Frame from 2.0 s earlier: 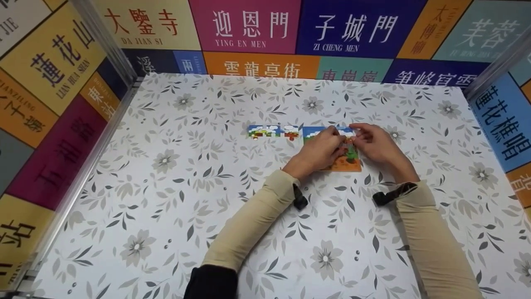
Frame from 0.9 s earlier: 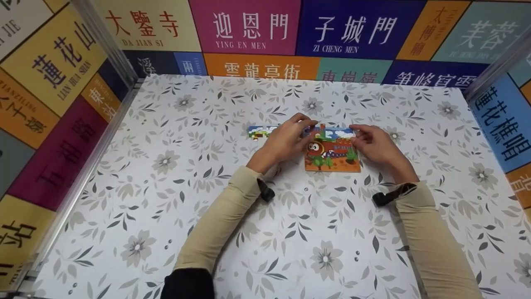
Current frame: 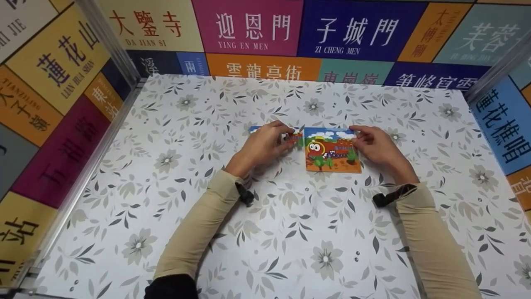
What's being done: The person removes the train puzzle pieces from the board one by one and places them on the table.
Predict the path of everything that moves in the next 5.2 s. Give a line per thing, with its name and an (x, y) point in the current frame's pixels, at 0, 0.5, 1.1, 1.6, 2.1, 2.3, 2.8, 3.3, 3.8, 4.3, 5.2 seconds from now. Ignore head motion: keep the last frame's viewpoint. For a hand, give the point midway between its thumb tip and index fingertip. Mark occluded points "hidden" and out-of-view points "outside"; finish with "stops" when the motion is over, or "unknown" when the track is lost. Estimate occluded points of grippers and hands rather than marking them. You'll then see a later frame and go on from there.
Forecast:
left hand: (299, 135) (297, 147) (296, 146) (300, 143) (315, 142) (322, 144) (333, 145) (333, 146) (335, 145) stops

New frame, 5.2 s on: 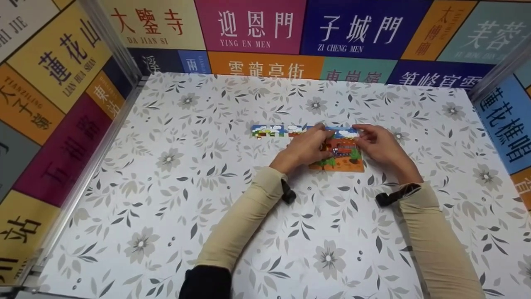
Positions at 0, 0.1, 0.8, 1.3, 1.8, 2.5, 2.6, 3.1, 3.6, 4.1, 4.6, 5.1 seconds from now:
red puzzle piece with train body: (336, 148) (336, 147) (333, 145) (322, 142) (304, 141) (284, 139) (282, 141) (279, 145) stops
left hand: (339, 140) (339, 141) (338, 137) (325, 134) (309, 134) (287, 135) (286, 136) (283, 142) (282, 144) (280, 146) (297, 144) (323, 146)

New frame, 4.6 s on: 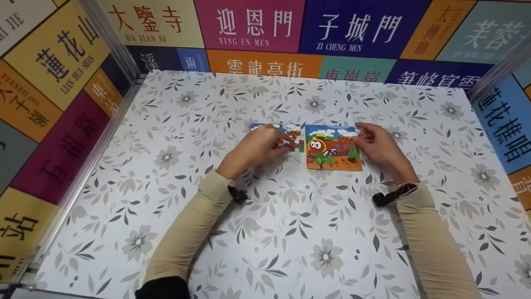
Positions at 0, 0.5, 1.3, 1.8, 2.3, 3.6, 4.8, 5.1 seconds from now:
puzzle piece with train face: (316, 146) (316, 146) (316, 146) (316, 144) (316, 144) (314, 141) (271, 132) (264, 134)
left hand: (295, 143) (321, 145) (325, 145) (326, 142) (325, 142) (325, 144) (278, 129) (269, 131)

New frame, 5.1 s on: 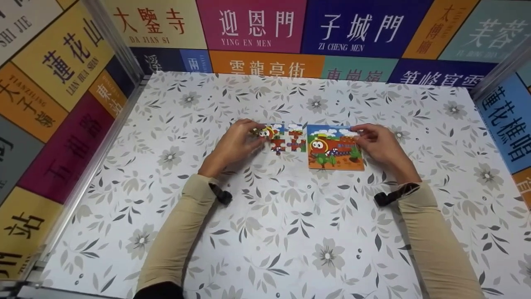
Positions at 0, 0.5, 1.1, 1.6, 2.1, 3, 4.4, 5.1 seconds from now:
puzzle piece with train face: (265, 134) (260, 142) stops
left hand: (271, 131) (265, 138) (263, 141) (268, 137) (304, 145) (352, 154) stops
right hand: (357, 130) (358, 128) (358, 129) (359, 129) (363, 121) (358, 126) stops

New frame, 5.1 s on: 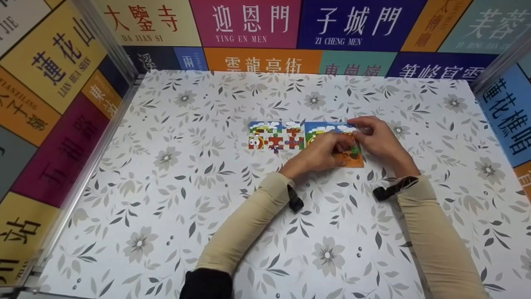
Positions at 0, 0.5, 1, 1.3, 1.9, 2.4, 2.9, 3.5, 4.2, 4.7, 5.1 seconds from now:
orange corner puzzle piece with cactus base: (353, 158) (351, 156) (350, 153) (347, 149) (321, 145) (310, 147) (301, 149) (295, 157) (297, 159) (297, 159) hidden
left hand: (355, 152) (355, 153) (356, 153) (355, 149) (331, 139) (315, 140) (305, 146) (301, 156) (302, 157) (307, 154) (326, 155)

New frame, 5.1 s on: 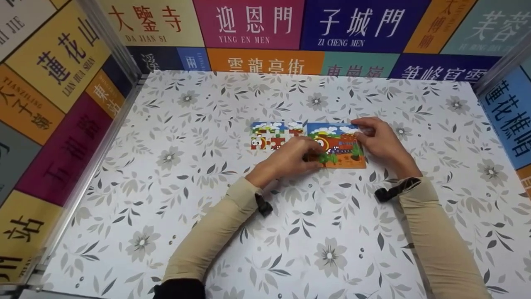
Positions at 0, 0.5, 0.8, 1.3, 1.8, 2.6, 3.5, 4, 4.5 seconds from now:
left hand: (328, 156) (345, 155) (343, 156) (342, 153) (342, 153) (343, 156) (341, 157) (342, 151) (339, 153)

